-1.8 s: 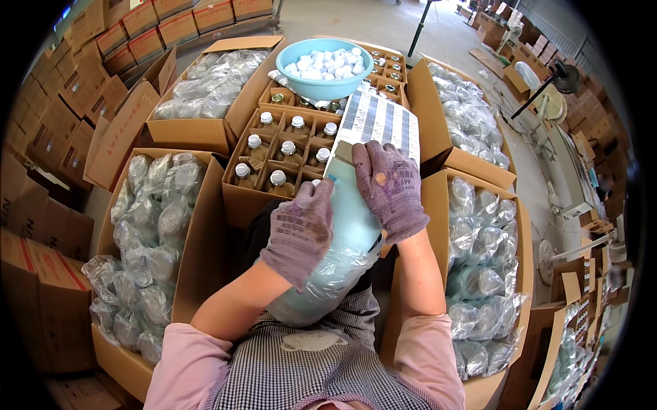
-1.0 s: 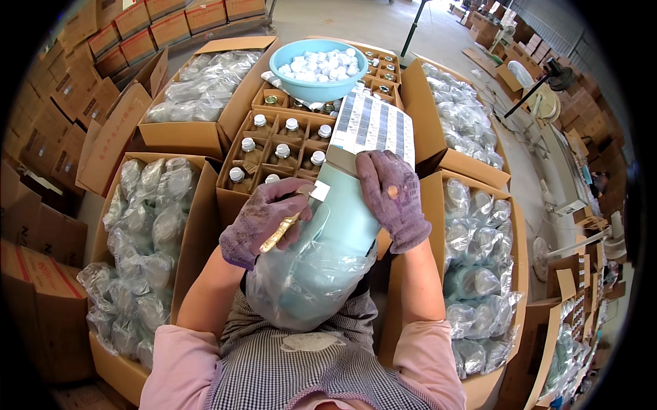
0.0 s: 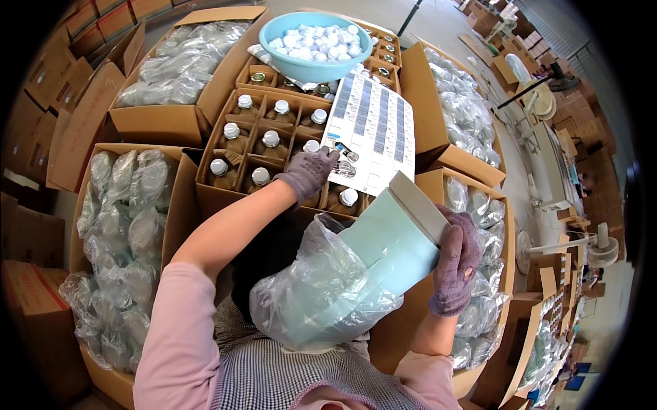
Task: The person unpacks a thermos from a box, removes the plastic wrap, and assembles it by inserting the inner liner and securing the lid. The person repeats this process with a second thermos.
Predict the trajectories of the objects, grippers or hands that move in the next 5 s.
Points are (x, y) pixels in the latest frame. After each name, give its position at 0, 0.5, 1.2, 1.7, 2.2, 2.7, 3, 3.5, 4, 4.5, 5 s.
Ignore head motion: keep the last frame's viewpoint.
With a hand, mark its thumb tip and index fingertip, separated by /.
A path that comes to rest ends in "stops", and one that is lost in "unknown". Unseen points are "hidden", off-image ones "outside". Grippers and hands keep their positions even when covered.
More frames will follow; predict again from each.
light blue thermos body: (359, 261) (357, 260) (326, 230) (303, 241) (307, 219) (307, 219) (307, 219) (307, 219) (307, 219) (307, 219) (323, 206)
gray screw-on thermos lid: (419, 207) (416, 198) (353, 164) (327, 167) (336, 144) (336, 144) (336, 144) (336, 144) (336, 144) (336, 144) (344, 132)
clear plastic bag: (316, 292) (318, 289) (312, 284) (308, 292) (332, 271) (332, 271) (332, 271) (332, 271) (332, 271) (332, 271) (325, 269)
sheet of barcode labels: (370, 131) (370, 131) (370, 131) (370, 131) (370, 134) (372, 141) (377, 142) (376, 142) (375, 143) (377, 142) (382, 123)
barcode label: hidden hidden hidden hidden hidden hidden hidden (408, 151) (410, 152) (411, 151) (305, 59)
left hand: (324, 166)/(330, 156) (316, 184)/(323, 159) (333, 137)/(345, 142) (278, 133)/(304, 149) (357, 150)/(357, 129) (365, 160)/(365, 129) (380, 159)/(386, 129) (392, 152)/(398, 141) (388, 150)/(397, 146) (395, 156)/(404, 150) (293, 68)/(294, 67)
right hand: (452, 226)/(437, 214) (447, 222)/(436, 210) (386, 143)/(361, 159) (368, 153)/(357, 141) (366, 159)/(374, 139) (398, 156)/(407, 139) (406, 154)/(408, 138) (401, 155)/(403, 146) (401, 154)/(405, 145) (419, 151)/(407, 144) (394, 136)/(382, 112)

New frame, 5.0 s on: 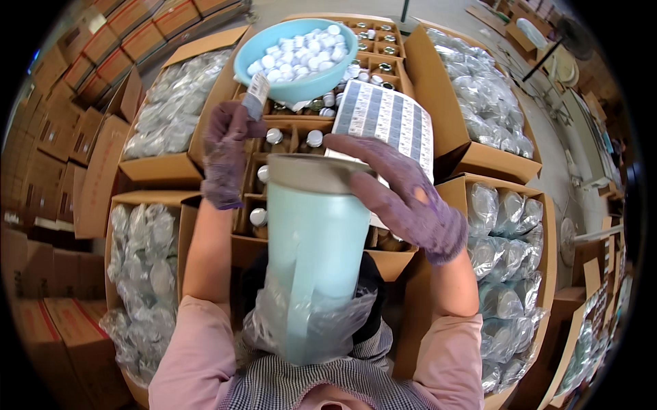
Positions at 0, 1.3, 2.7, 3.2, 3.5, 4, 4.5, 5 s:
light blue thermos body: (313, 251) (317, 266) (321, 270) (325, 277) (321, 283) (324, 277) (308, 295) (329, 305)
gray screw-on thermos lid: (316, 172) (330, 188) (333, 193) (323, 196) (328, 209) (324, 222) (291, 267) (353, 246)
clear plastic bag: (311, 323) (305, 324) (305, 319) (311, 335) (296, 335) (304, 328) (306, 340) (314, 350)
barcode label: (256, 95) (314, 241) (324, 246) (319, 258) (294, 275) hidden hidden hidden
left hand: (244, 111)/(248, 109) (289, 239)/(287, 231) (299, 283)/(301, 233) (332, 313)/(285, 253) (291, 301)/(288, 264) (271, 266)/(271, 237) (328, 268)/(341, 235) (331, 329)/(330, 248)
right hand: (362, 178)/(347, 145) (342, 250)/(339, 189) (348, 257)/(337, 191) (333, 247)/(331, 186) (313, 282)/(311, 249) (290, 238)/(306, 212) (241, 326)/(235, 295) (392, 192)/(347, 203)

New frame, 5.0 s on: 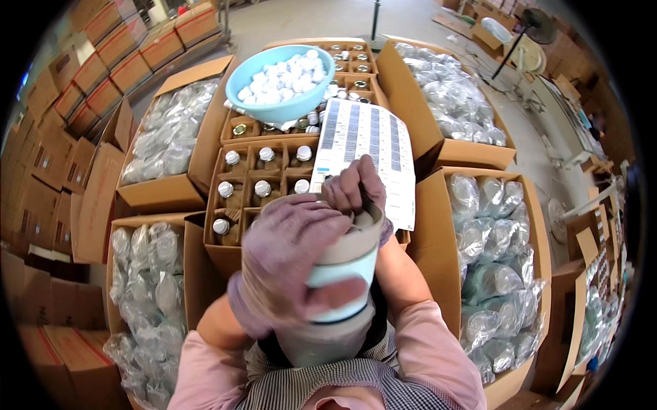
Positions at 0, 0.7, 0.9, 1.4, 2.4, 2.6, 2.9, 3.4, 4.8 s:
light blue thermos body: (331, 292) (308, 287) (286, 253) (297, 291) (279, 266) stops
gray screw-on thermos lid: (344, 228) (293, 212) (263, 178) (274, 219) (276, 156) (257, 157) (258, 157) (220, 180) (250, 168)
clear plastic bag: (323, 343) (306, 343) (297, 329) (301, 346) (282, 340) stops
silver glass thermos liner: (302, 160) (302, 160) (302, 160) (302, 160) (302, 160) (302, 160) (302, 160) (302, 160) (270, 196)
left hand: (337, 283)/(325, 215) (240, 232)/(258, 157) (219, 193)/(249, 159) (214, 259)/(203, 152) (287, 183)/(270, 151) (283, 188)/(270, 156) (278, 189)/(266, 158) (215, 187)/(198, 177) (223, 200)/(259, 170)
right hand: (367, 171)/(333, 186) (353, 171)/(313, 153) (297, 139)/(290, 151) (309, 193)/(294, 194) (272, 161)/(270, 134) (265, 173)/(265, 131) (263, 171)/(268, 145) (294, 155)/(292, 145) (305, 198)/(288, 156)

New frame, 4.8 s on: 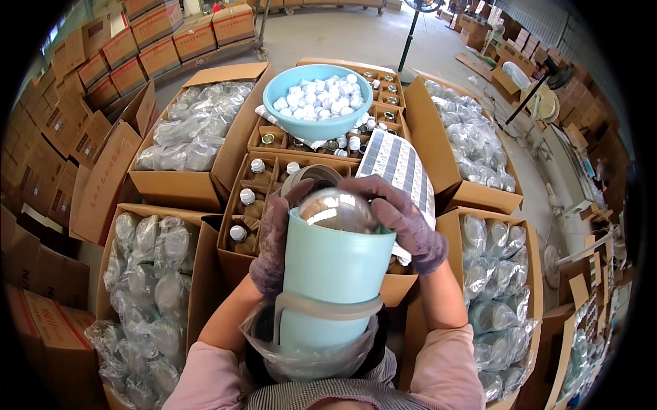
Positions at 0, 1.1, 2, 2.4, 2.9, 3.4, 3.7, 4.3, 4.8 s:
light blue thermos body: (331, 282) (347, 339) (347, 339) (347, 339) (347, 339) (347, 339) (347, 339) (363, 358) (391, 394)
gray screw-on thermos lid: (311, 180) (290, 194) (307, 217) (314, 209) (349, 231) (312, 183) (282, 194) (265, 220) (265, 220)
clear plastic bag: (310, 354) (332, 376) (332, 376) (332, 376) (332, 376) (332, 376) (332, 376) (339, 394) outside
silver glass thermos liner: (337, 213) (342, 281) (338, 286) (356, 307) (359, 283) (359, 283) (343, 268) (385, 312) (420, 338)
left hand: (283, 206)/(314, 184) (297, 218)/(276, 191) (325, 243)/(295, 215) (325, 236)/(298, 208) (307, 244)/(310, 202) (280, 211)/(266, 178) (287, 207)/(280, 191) (344, 311)/(362, 281) (351, 386)/(370, 320)
right hand: (365, 221)/(350, 177) (366, 299)/(343, 257) (333, 305)/(323, 271) (355, 326)/(331, 296) (430, 188)/(386, 186) (398, 222)/(371, 202) (351, 278)/(339, 246) (386, 345)/(380, 278) (412, 355)/(422, 309)

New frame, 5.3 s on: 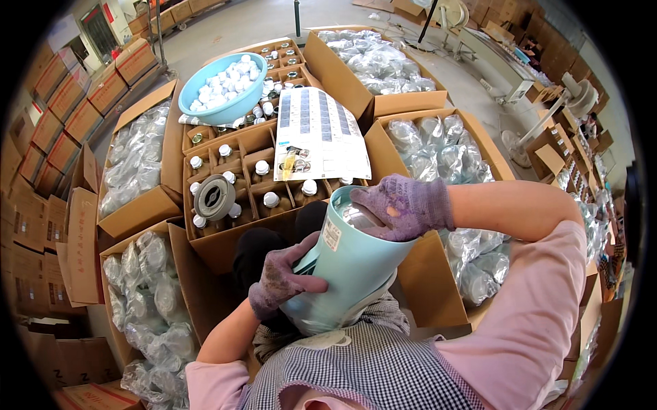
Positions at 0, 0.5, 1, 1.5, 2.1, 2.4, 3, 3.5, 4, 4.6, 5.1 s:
light blue thermos body: (347, 266) (349, 261) (331, 266) (338, 268) (319, 268) (302, 242) (265, 216) (279, 204) stops
gray screw-on thermos lid: (214, 197) (214, 197) (214, 197) (214, 197) (214, 197) (214, 197) (213, 195) (223, 89) (228, 75) (235, 83) (264, 150)
clear plastic bag: (328, 313) (331, 311) (319, 308) (322, 311) (318, 311) (302, 293) (288, 264) (297, 261) stops
silver glass thermos liner: (359, 216) (362, 208) (336, 224) (348, 223) (319, 216) (313, 200) (259, 179) (269, 155) stops
barcode label: (332, 235) (339, 234) (309, 245) (317, 235) hidden hidden hidden hidden hidden hidden hidden
left hand: (326, 287)/(320, 234) (335, 283)/(325, 232) (307, 287)/(314, 238) (315, 275)/(315, 232) (301, 240)/(301, 223) (261, 198)/(263, 195) (230, 194)/(211, 187) (238, 108)/(231, 92) (245, 92)/(220, 69) (245, 112)/(207, 76) (233, 160)/(246, 136)
right hand: (360, 233)/(362, 202) (357, 224)/(344, 208) (328, 240)/(329, 219) (349, 232)/(329, 217) (331, 190)/(316, 179) (308, 168)/(298, 168) (277, 208)/(277, 180) (226, 108)/(223, 61) (223, 91)/(229, 51) (221, 93)/(228, 56) (305, 87)/(276, 106)

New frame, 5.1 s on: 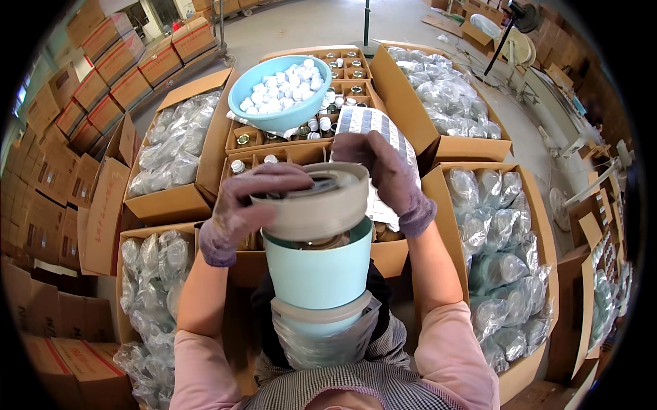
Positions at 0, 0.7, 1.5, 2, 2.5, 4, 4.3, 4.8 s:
light blue thermos body: (318, 282) (329, 304) (318, 305) (333, 315) (317, 308) (340, 307) (322, 307) (318, 304)
gray screw-on thermos lid: (313, 200) (338, 242) (312, 254) (345, 249) (314, 255) (356, 247) (320, 244) (319, 249)
clear plastic bag: (323, 336) (327, 348) (323, 356) (329, 360) (321, 361) (332, 354) (326, 359) (321, 356)
left hand: (275, 215)/(294, 177) (331, 261)/(322, 225) (286, 255)/(308, 227) (327, 246)/(325, 231) (281, 241)/(305, 223) (331, 248)/(327, 225) (269, 222)/(299, 210) (286, 241)/(294, 220)
right hand: (376, 129)/(337, 140) (351, 201)/(312, 212) (348, 218)/(319, 212) (350, 203)/(306, 216) (347, 224)/(328, 195) (360, 202)/(320, 216) (364, 185)/(322, 191) (347, 212)/(318, 214)

